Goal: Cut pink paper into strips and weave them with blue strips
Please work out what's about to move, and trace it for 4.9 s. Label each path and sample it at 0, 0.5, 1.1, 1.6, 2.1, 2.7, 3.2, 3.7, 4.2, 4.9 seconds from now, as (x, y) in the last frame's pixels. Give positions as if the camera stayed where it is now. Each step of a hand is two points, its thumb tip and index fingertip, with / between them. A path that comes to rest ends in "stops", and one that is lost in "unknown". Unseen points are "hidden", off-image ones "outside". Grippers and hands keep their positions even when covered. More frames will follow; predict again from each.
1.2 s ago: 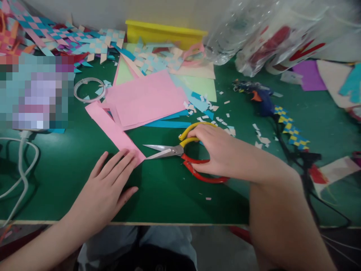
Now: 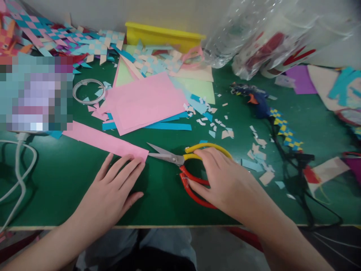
scissors with red and yellow handles: (180, 160) (177, 158) (177, 159) (167, 158) (176, 149) (180, 150) (190, 154) (191, 149) (188, 144) (187, 129)
flat pink paper strip: (106, 142) (105, 145) (104, 146) (103, 149) (103, 148) (104, 148) (105, 149) (111, 155) (106, 158) (105, 157)
left hand: (142, 189)/(145, 163) (144, 192)/(145, 166) (143, 192)/(144, 165) (142, 193)/(142, 166) (142, 191)/(142, 166) (138, 187)/(142, 169) (136, 184)/(140, 165) (128, 183)/(136, 182) (143, 194)/(140, 174) (143, 183)/(143, 181)
right hand: (188, 173)/(193, 153) (186, 171)/(186, 149) (186, 172)/(188, 151) (174, 170)/(177, 152) (180, 160)/(186, 147) (186, 161)/(192, 145) (199, 165)/(203, 147) (200, 161)/(205, 144) (197, 159)/(202, 139) (193, 146)/(200, 126)

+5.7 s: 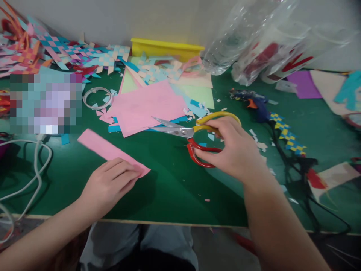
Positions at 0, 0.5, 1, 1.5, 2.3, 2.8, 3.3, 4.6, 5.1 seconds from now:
scissors with red and yellow handles: (190, 132) (183, 154) (193, 116) (191, 117) (189, 119) (191, 117) stops
flat pink paper strip: (113, 152) (117, 146) (117, 151) (105, 118) (82, 54) stops
creased pink paper strip: hidden (130, 151) (130, 151) (130, 151) (130, 151) (105, 156) (103, 156) (130, 130) (125, 132)
left hand: (137, 175)/(142, 176) (136, 172)/(131, 177) (119, 177)/(126, 183) unknown
right hand: (197, 145)/(201, 125) (193, 163)/(190, 146) (193, 133)/(208, 116) (190, 133)/(204, 117) (190, 134)/(201, 119) (191, 131)/(203, 117) (198, 127)/(203, 116) (141, 134)/(141, 141) (131, 143)/(131, 149)

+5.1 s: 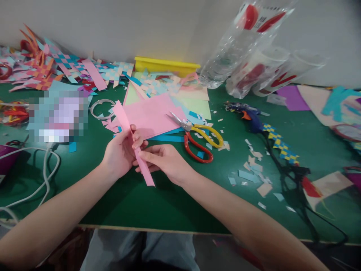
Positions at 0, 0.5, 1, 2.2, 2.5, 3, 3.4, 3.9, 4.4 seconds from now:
creased pink paper strip: (134, 143) (184, 111) (196, 113) (216, 129) (216, 127) (208, 127) (187, 121) (188, 123) (175, 129)
left hand: (132, 131)/(134, 130) (154, 144)/(151, 131) (158, 151)/(158, 155) (154, 148)/(157, 155) (156, 149)/(157, 157) (157, 149)/(156, 160) (156, 150)/(154, 162) (155, 151)/(152, 162) (158, 155)/(157, 163)
right hand: (137, 152)/(136, 157) (159, 137)/(156, 138) (161, 138)/(161, 143) (164, 135)/(165, 145) (163, 136)/(164, 146) (156, 141)/(155, 147) (159, 138)/(156, 142) (166, 132)/(168, 139) (157, 141)/(158, 144)

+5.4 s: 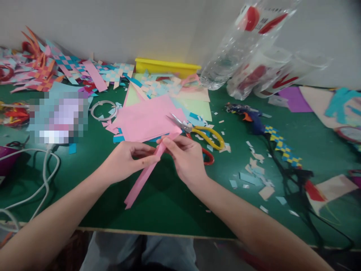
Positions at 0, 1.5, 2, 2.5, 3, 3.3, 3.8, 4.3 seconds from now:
creased pink paper strip: (151, 166) (128, 170) (126, 175) (133, 183) (134, 184) (135, 183) (137, 182) (144, 166)
left hand: (160, 159)/(159, 157) (145, 158)/(143, 158) (153, 157)/(150, 163) (158, 158)/(154, 161) (159, 158)/(154, 162) (158, 158)/(152, 162) (158, 157)/(153, 162) (159, 158)/(151, 165)
right hand: (164, 138)/(163, 141) (155, 147)/(155, 147) (153, 149)/(155, 150) (153, 150)/(156, 148) (154, 147)/(154, 148) (155, 146)/(155, 147) (158, 143)/(159, 143) (163, 137)/(164, 136)

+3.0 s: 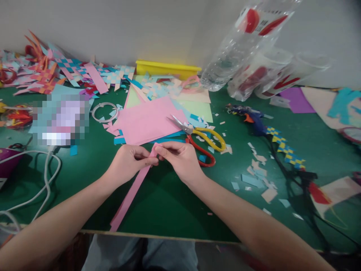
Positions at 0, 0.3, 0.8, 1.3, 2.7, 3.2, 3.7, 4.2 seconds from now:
creased pink paper strip: (135, 186) (136, 185) (138, 184) (145, 168) (196, 102) (129, 126) (121, 125) (107, 125)
left hand: (159, 160)/(155, 164) (159, 159)/(153, 164) (159, 159)/(154, 164) (160, 160)/(151, 167) (153, 148)/(157, 156) (142, 136)/(152, 141) (143, 138)/(149, 140) (133, 131)/(135, 134)
right hand: (155, 149)/(155, 150) (156, 148)/(156, 149) (158, 145)/(160, 145) (164, 139)/(165, 138) (211, 117)/(215, 118) (156, 155)/(150, 150) (150, 154)/(150, 156) (205, 124)/(209, 117)

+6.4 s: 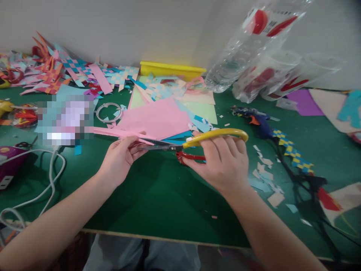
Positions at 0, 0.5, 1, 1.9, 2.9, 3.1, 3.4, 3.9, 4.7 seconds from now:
scissors with red and yellow handles: (180, 148) (179, 147) (179, 147) (178, 148) (207, 128) (214, 121) (211, 121) (213, 127) (213, 127)
creased pink paper strip: (118, 133) (119, 134) (119, 135) (119, 135) (118, 134) (117, 132) (122, 127) (190, 137) (189, 144)
left hand: (138, 136)/(143, 134) (139, 138)/(144, 137) (139, 137)/(144, 136) (139, 137)/(144, 136) (138, 136)/(142, 137) (143, 136)/(147, 140) (150, 144)/(154, 149) (157, 160)/(165, 166) (153, 146)/(148, 153)
right hand: (183, 155)/(191, 141) (186, 153)/(192, 139) (184, 151)/(195, 141) (185, 152)/(194, 143) (203, 138)/(214, 128) (209, 133)/(223, 126) (208, 133)/(225, 122) (183, 150)/(177, 145) (190, 140)/(183, 149)

